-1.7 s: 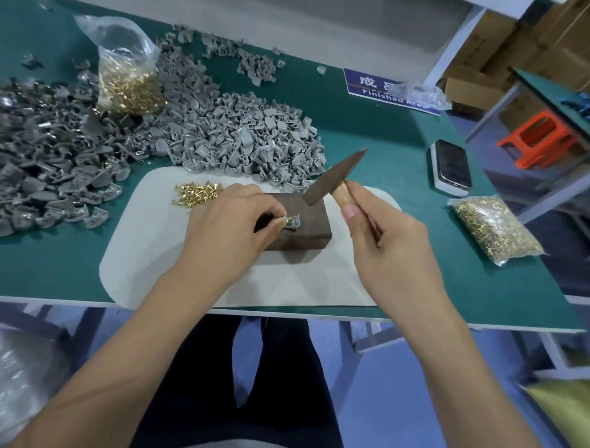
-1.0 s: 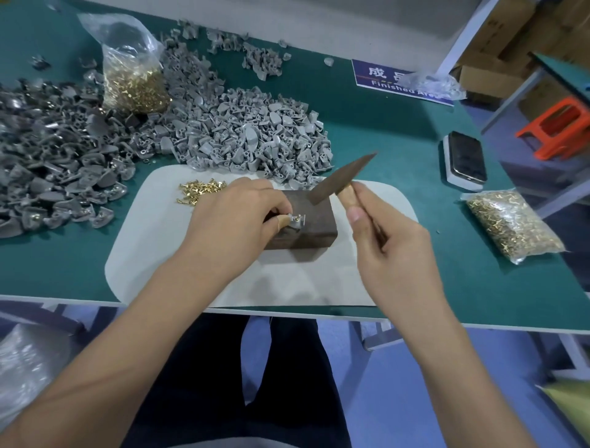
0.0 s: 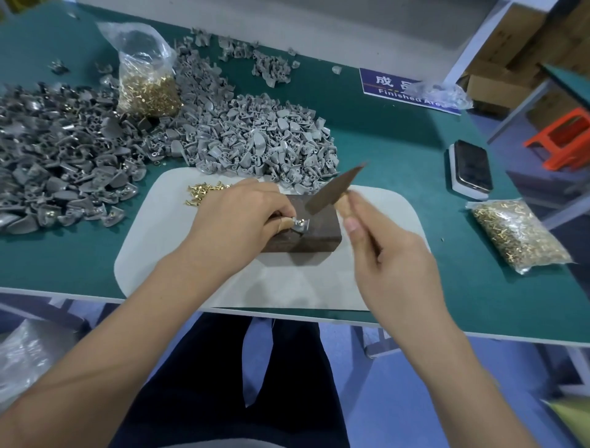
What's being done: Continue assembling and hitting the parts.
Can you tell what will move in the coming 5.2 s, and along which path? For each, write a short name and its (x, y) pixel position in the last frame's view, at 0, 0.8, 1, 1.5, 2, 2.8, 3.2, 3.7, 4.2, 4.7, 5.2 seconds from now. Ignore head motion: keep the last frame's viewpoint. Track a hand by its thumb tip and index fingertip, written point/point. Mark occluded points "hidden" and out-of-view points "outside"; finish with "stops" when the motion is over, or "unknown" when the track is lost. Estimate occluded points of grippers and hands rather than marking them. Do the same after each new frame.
wooden-handled hammer: (342, 202) (344, 199) (334, 214) (381, 209) (383, 238) stops
small gray clip part: (301, 224) (300, 225) (299, 226) (300, 226) (263, 203) hidden hidden hidden hidden hidden hidden
left hand: (295, 214)/(292, 214) (294, 213)/(293, 210) (294, 214)/(293, 211) (294, 218)/(293, 215) (250, 209)/(250, 204) (121, 205)/(110, 195) (232, 229)/(230, 214) (245, 222)/(244, 196) (252, 203)/(251, 204) (301, 177)/(296, 166) (296, 177)/(299, 169)
right hand: (352, 221)/(344, 191) (356, 220)/(354, 188) (346, 229)/(341, 198) (386, 225)/(382, 201) (281, 200)/(275, 193) (149, 160)/(149, 168) (276, 181)/(281, 203) (284, 187)/(292, 209) (288, 187)/(292, 205) (303, 192)/(295, 177) (328, 177)/(320, 183)

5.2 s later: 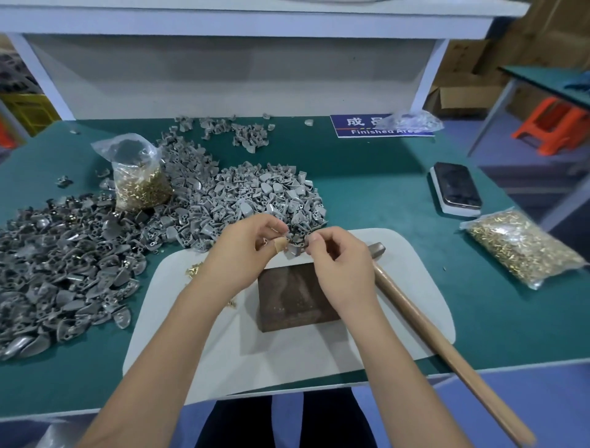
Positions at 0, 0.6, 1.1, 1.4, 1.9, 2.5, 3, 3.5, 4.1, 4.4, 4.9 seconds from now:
wooden-handled hammer: (384, 282) (384, 282) (384, 282) (384, 282) (384, 282) (384, 282) (384, 282) (384, 282) (382, 246) (343, 271) (336, 270)
small gray clip part: (287, 240) (307, 239) (306, 288) (295, 285) (306, 289) (301, 290) (299, 288) (300, 289) (308, 290) stops
left hand: (285, 240)/(286, 232) (304, 243)/(298, 242) (309, 294)/(298, 285) (277, 291)/(293, 265) (301, 288)/(299, 283) (298, 288)/(298, 286) (295, 290)/(296, 284) (297, 286)/(294, 283) stops
right hand: (314, 235)/(307, 243) (317, 241)/(311, 233) (324, 236)/(319, 232) (320, 241)/(317, 236) (329, 273)/(331, 267) (307, 283)/(301, 283) (303, 279)/(299, 285) (306, 283)/(300, 278) (396, 259)/(385, 273) (360, 281)/(342, 285) (354, 279)/(335, 289)

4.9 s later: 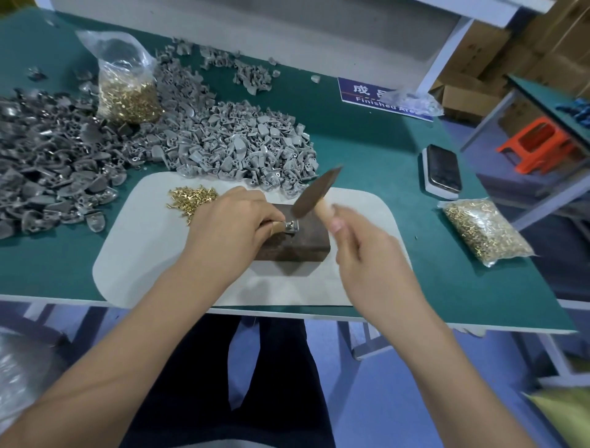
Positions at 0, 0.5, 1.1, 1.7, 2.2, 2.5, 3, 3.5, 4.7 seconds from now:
wooden-handled hammer: (323, 208) (344, 197) (340, 198) (359, 225) (367, 239) stops
small gray clip part: (290, 226) (290, 226) (290, 227) (290, 225) (189, 217) (99, 217) (85, 208) hidden hidden
left hand: (284, 221)/(281, 220) (284, 220)/(282, 219) (284, 219)/(282, 219) (281, 221)/(280, 223) (179, 226)/(180, 218) (89, 227)/(86, 221) (81, 222)/(74, 217) (154, 226)/(160, 223) (283, 192)/(289, 203)
right hand: (340, 215)/(320, 224) (359, 209)/(336, 213) (351, 215)/(332, 203) (368, 238)/(362, 222) (201, 215)/(194, 214) (104, 213)/(98, 214) (91, 197)/(88, 196) (213, 186)/(210, 182) (293, 213)/(288, 191)

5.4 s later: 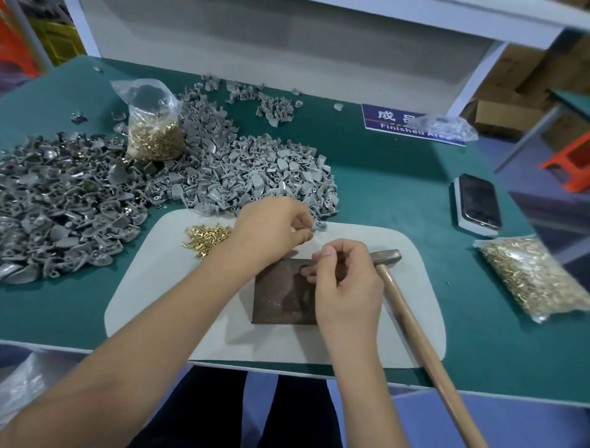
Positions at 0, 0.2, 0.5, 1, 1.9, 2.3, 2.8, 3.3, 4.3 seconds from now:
wooden-handled hammer: (390, 285) (390, 285) (390, 285) (390, 285) (390, 285) (390, 285) (390, 285) (390, 285) (381, 269)
small gray clip part: hidden hidden hidden (296, 237) (292, 279) (291, 278) (290, 277) (288, 276) (294, 280)
left hand: (312, 230)/(310, 224) (318, 233)/(310, 226) (312, 244)/(307, 236) (290, 233)/(297, 231) (286, 276)/(288, 270) (286, 276)/(289, 271) (285, 275)/(288, 271) (284, 276)/(283, 272) (286, 274)/(285, 275)
right hand: (330, 249)/(323, 252) (331, 248)/(325, 252) (329, 248)/(324, 252) (327, 250)/(322, 253) (301, 274)/(301, 279) (299, 272)/(299, 275) (296, 274)/(295, 278) (296, 275)/(297, 278) (391, 270)/(406, 263)

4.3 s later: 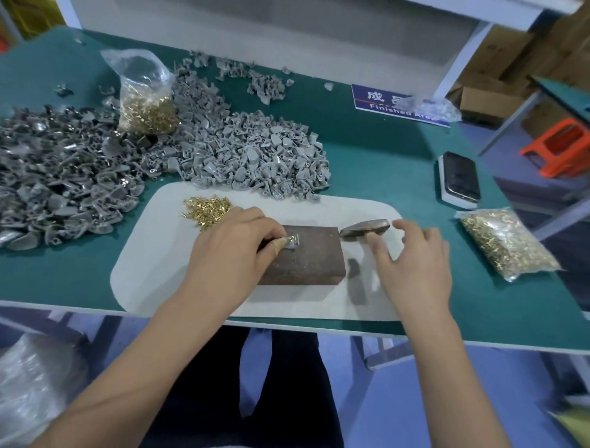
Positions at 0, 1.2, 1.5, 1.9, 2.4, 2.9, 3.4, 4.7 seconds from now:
wooden-handled hammer: (371, 236) (341, 211) (342, 211) (326, 225) (385, 226) (386, 249) stops
small gray clip part: (291, 242) (292, 242) (291, 242) (289, 243) (289, 243) (280, 233) (147, 241) (109, 239)
left hand: (284, 237)/(283, 238) (286, 239)/(284, 234) (284, 241)/(283, 238) (282, 242)/(280, 241) (281, 240)/(280, 237) (269, 239)/(270, 235) (126, 249)/(125, 239) (266, 187)/(275, 185)
right hand: (380, 235)/(394, 230) (346, 220)/(333, 210) (344, 220)/(335, 207) (333, 227)/(327, 226) (390, 236)/(387, 220) (287, 239)/(284, 228) (156, 240)/(146, 240) (308, 213)/(302, 213)

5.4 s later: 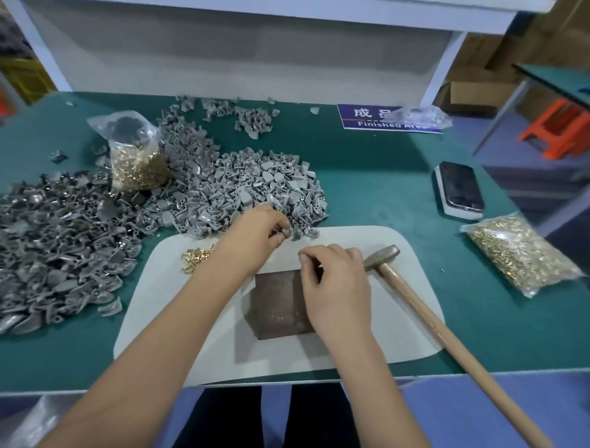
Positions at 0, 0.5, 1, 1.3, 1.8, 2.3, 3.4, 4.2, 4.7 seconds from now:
small gray clip part: hidden (271, 224) (173, 277) (176, 274) (181, 269) (228, 278) (290, 316) (292, 306) (292, 306)
left hand: (282, 234)/(287, 223) (273, 228)/(279, 207) (189, 267)/(185, 265) (142, 258)/(162, 264) (184, 271)/(178, 241) (235, 278)/(230, 264) (283, 314)/(288, 301) (286, 306)/(287, 301) (288, 307)/(288, 303)
right hand: (308, 255)/(301, 257) (308, 255)/(301, 256) (269, 254)/(263, 261) (249, 259)/(238, 255) (244, 258)/(242, 264) (277, 251)/(269, 244) (320, 282)/(318, 276) (293, 296)/(286, 303) (298, 299)/(290, 308)

